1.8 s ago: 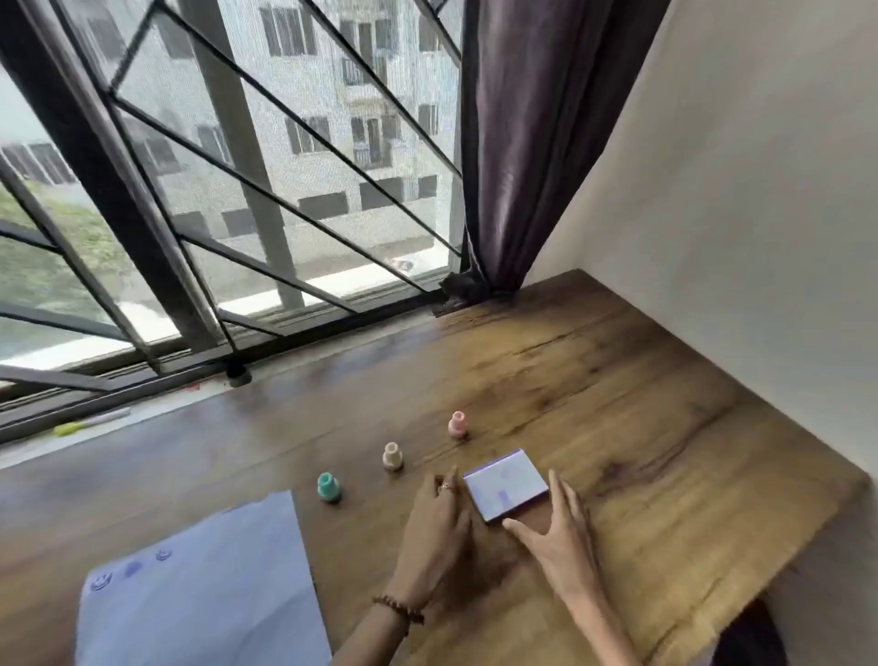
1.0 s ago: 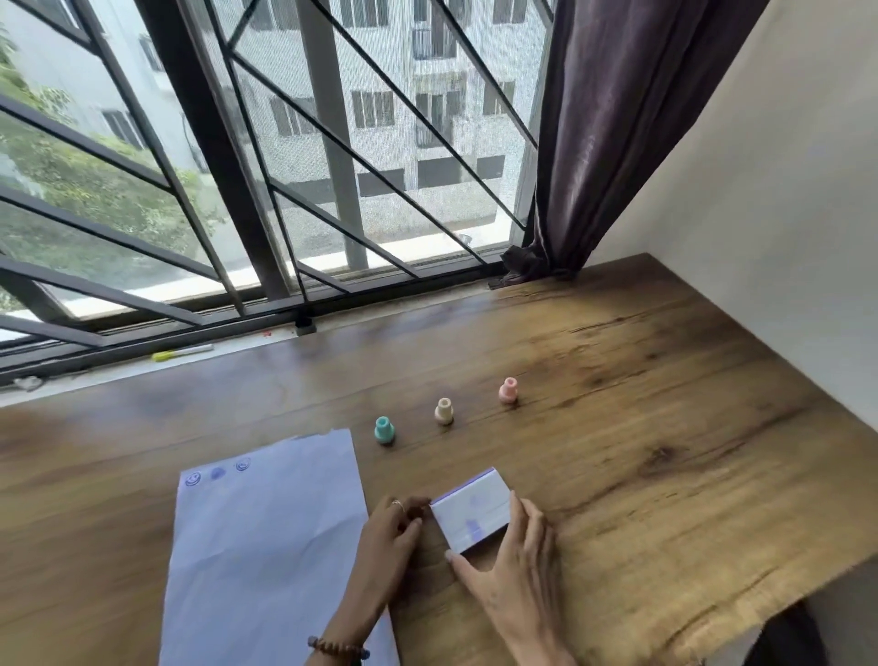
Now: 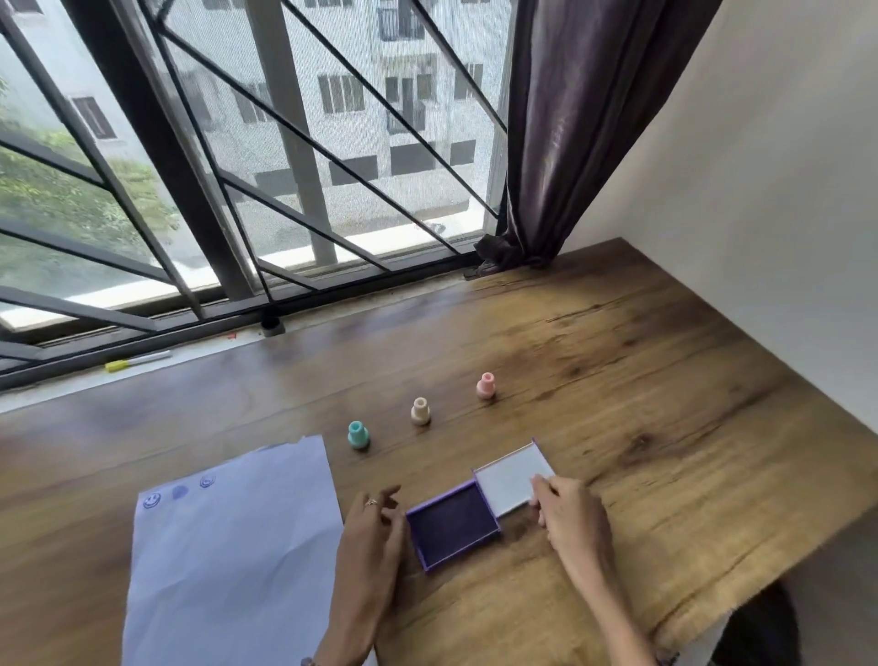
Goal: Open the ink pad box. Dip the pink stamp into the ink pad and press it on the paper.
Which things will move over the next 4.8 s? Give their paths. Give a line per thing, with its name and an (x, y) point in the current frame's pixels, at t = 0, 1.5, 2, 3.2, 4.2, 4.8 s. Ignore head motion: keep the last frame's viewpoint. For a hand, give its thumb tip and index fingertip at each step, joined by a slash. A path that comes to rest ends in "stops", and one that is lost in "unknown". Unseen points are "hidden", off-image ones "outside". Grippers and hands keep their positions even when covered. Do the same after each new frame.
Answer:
pink stamp: (486, 386) (433, 498) (471, 529) (469, 497) (202, 477) (228, 479)
stamp cap with yellow smiley: hidden (419, 502) (378, 506) hidden (375, 513) (375, 513)
left hand: (400, 505)/(406, 489) (424, 506)/(434, 489) (388, 506)/(390, 485) (442, 564)/(416, 494) (144, 593)/(141, 522) (166, 599)/(149, 529)
right hand: (537, 477)/(531, 514) (428, 493)/(434, 510) (477, 516)/(465, 530) (471, 480)/(471, 489) (210, 476)/(208, 502) (233, 478)/(243, 484)

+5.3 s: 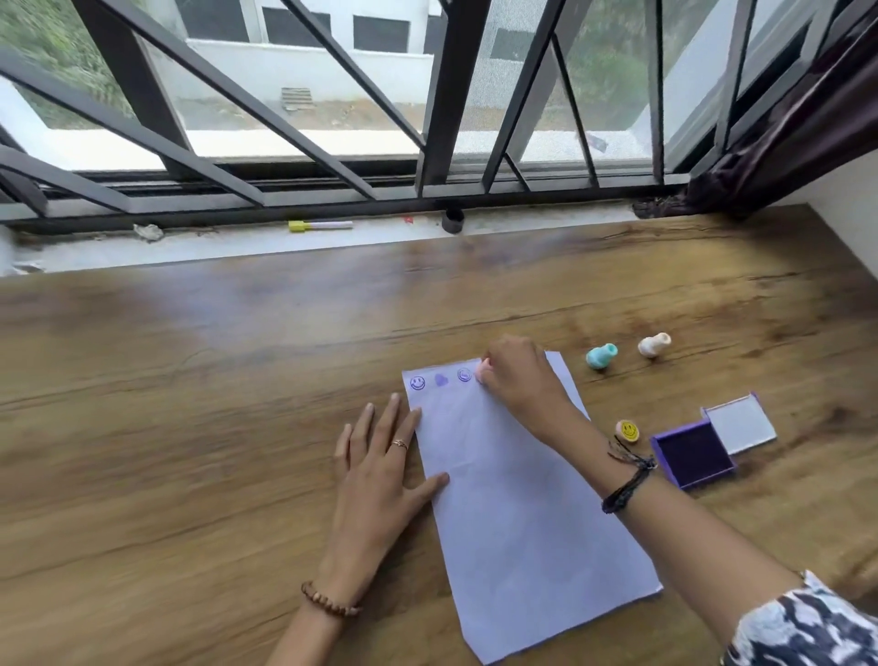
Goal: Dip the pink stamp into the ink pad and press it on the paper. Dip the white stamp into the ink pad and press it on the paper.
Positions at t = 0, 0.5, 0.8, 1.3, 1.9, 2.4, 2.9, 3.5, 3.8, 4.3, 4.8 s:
pink stamp: (484, 369) (577, 377) (687, 398) (715, 426) (726, 411) (730, 382) (720, 342) (704, 334) stops
white stamp: (654, 345) (654, 345) (654, 345) (654, 345) (654, 345) (654, 345) (654, 345) (654, 345) (654, 345) (701, 390) (737, 421)
stamp cap with yellow smiley: (627, 431) (627, 431) (627, 431) (664, 413) (705, 410) (712, 384) (713, 347) hidden hidden hidden hidden
stamp cap with orange heart: hidden hidden hidden hidden hidden hidden hidden hidden hidden (678, 390) (688, 412)
left hand: (444, 469)/(416, 401) (439, 444)/(407, 385) (602, 430)/(600, 403) (672, 417)/(674, 411) (714, 419)/(704, 399) (732, 391)/(710, 375) (732, 371)/(727, 343) (684, 368)/(686, 369) (667, 365)/(668, 347) (700, 389)/(711, 382) (711, 420)/(709, 400)
right hand: (502, 366)/(504, 370) (574, 377)/(563, 380) (690, 397)/(680, 391) (702, 430)/(706, 420) (716, 415)/(730, 405) (719, 392)/(718, 379) (719, 353)/(722, 338) (719, 359)/(722, 354) (666, 363)/(658, 345) (699, 392)/(699, 382) (745, 400)/(743, 427)

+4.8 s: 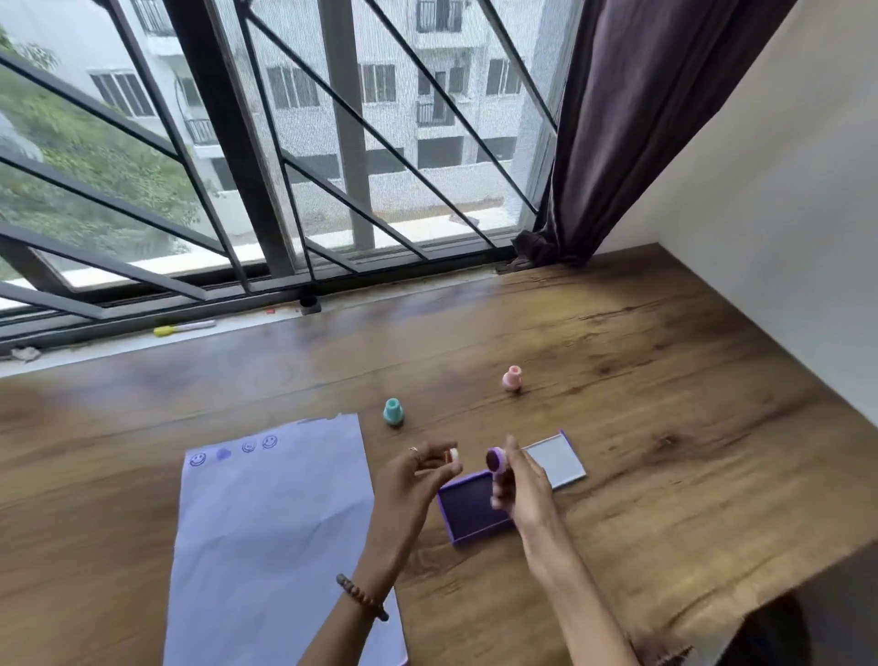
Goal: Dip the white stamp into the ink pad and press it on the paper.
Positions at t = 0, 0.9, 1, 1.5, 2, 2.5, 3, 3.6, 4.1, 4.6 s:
white stamp: (498, 461) (498, 484) (496, 484) (497, 476) (315, 450) (287, 430) (292, 432) (402, 457) (468, 472) (442, 455)
stamp cap with orange heart: (454, 457) (422, 481) (422, 481) (422, 481) (422, 481) (422, 481) (422, 481) (422, 481) (424, 482) (426, 455)
left hand: (458, 463)/(458, 442) (464, 542)/(442, 469) (463, 543)/(442, 470) (459, 541)/(439, 462) (201, 527)/(187, 468) (214, 518)/(173, 468) (207, 518)/(165, 467) (268, 526)/(255, 476) (408, 479)/(421, 456) (424, 457)/(430, 465)
right hand: (504, 438)/(493, 466) (502, 471)/(499, 471) (505, 469)/(500, 471) (507, 472)/(502, 482) (306, 466)/(326, 470) (283, 431)/(284, 429) (291, 428)/(297, 425) (399, 456)/(390, 454) (464, 471)/(459, 472) (435, 468)/(434, 450)

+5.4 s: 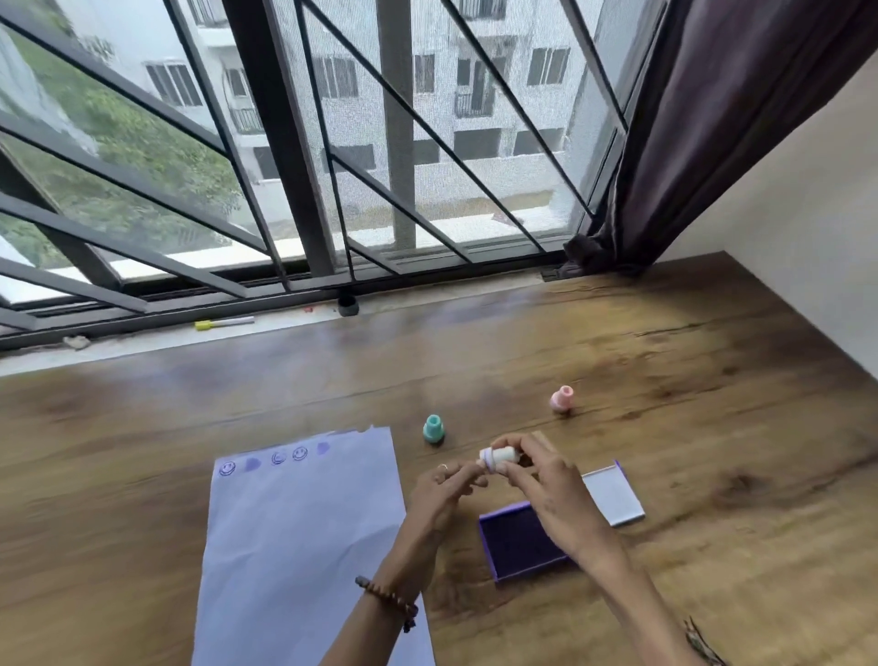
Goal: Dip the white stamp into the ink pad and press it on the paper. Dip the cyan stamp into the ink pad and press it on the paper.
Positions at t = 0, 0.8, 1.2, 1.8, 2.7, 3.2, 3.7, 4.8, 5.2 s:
white stamp: (499, 457) (501, 402) stops
cyan stamp: (434, 428) (434, 428) (434, 428) (443, 422) (562, 514) (566, 544) (557, 541) (337, 444) (338, 445)
stamp cap with yellow-green sticker: hidden hidden hidden (433, 422) (448, 501) stops
left hand: (483, 458)/(500, 473) (491, 454)/(499, 454) (430, 449)/(438, 426) (421, 434)/(433, 416) (455, 502)/(452, 477) (509, 572)/(483, 494) (508, 571)/(487, 500) (253, 589)/(227, 508) (254, 587)/(226, 506)
right hand: (496, 462)/(485, 455) (515, 422)/(511, 401) (448, 444)/(437, 416) (437, 428)/(441, 415) (572, 507)/(566, 504) (572, 548)/(558, 529) (575, 553)/(553, 541) (334, 447)/(340, 443) (331, 446)/(348, 437)

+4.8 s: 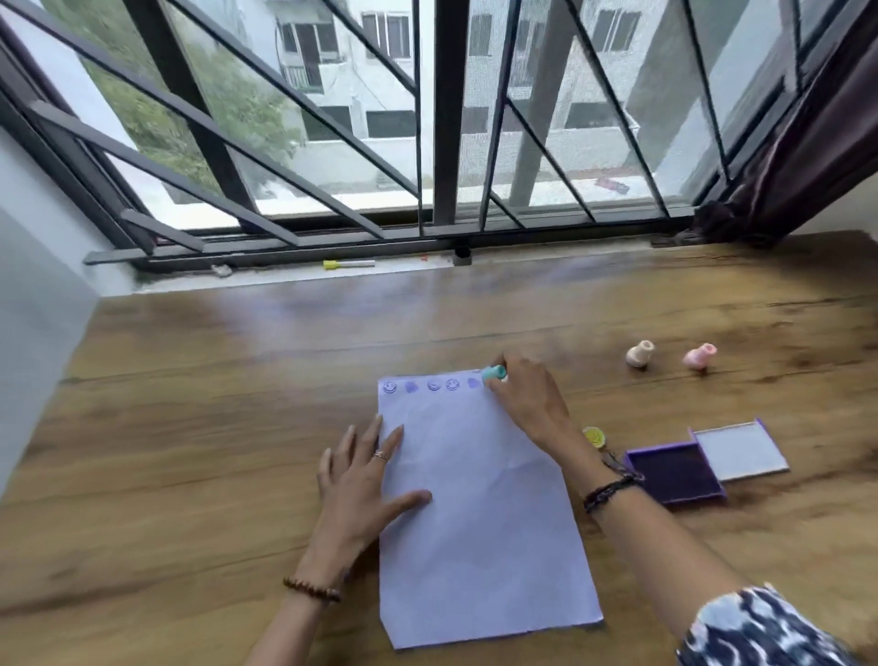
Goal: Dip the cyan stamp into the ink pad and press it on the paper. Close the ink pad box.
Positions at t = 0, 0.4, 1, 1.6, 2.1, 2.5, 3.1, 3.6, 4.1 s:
cyan stamp: (494, 373) (485, 376) (536, 367) (672, 447) (672, 428) (644, 403) (594, 369) (577, 361) (577, 361)
stamp cap with yellow-green sticker: (593, 437) (593, 437) (593, 438) (593, 438) (632, 429) (614, 408) (585, 382) hidden hidden
left hand: (429, 487)/(397, 419) (429, 486)/(395, 417) (434, 484)/(396, 416) (597, 433)/(603, 413) (648, 430)/(654, 423) (630, 418)/(627, 397) (594, 380)/(583, 369) (577, 383)/(567, 357) (673, 527)/(636, 441)
right hand: (495, 376)/(496, 374) (485, 376)/(496, 371) (529, 370)/(533, 368) (661, 448)/(660, 441) (655, 438)/(661, 420) (635, 407)/(629, 395) (605, 379)/(596, 363) (600, 369)/(596, 360) (764, 465)/(759, 453)

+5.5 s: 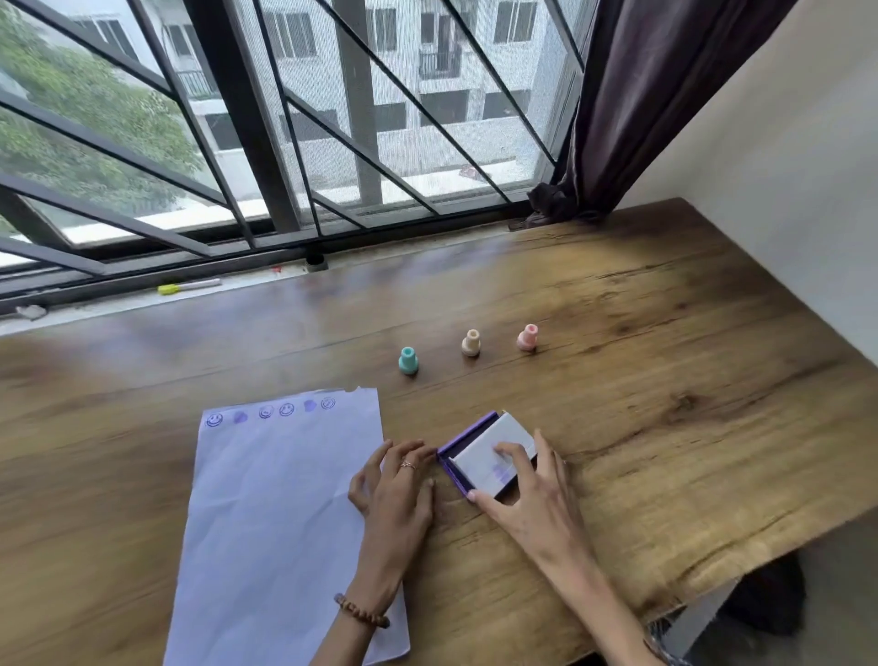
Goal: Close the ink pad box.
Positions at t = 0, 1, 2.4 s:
white ink pad lid: (494, 456) (481, 439) (580, 379)
purple ink pad tray: (477, 455) (482, 444) (581, 386)
left hand: (424, 478)/(437, 445) (434, 496)/(462, 462) (234, 595)/(267, 543)
right hand: (469, 494)/(493, 448) (483, 463)/(488, 435) (317, 581)/(333, 504)

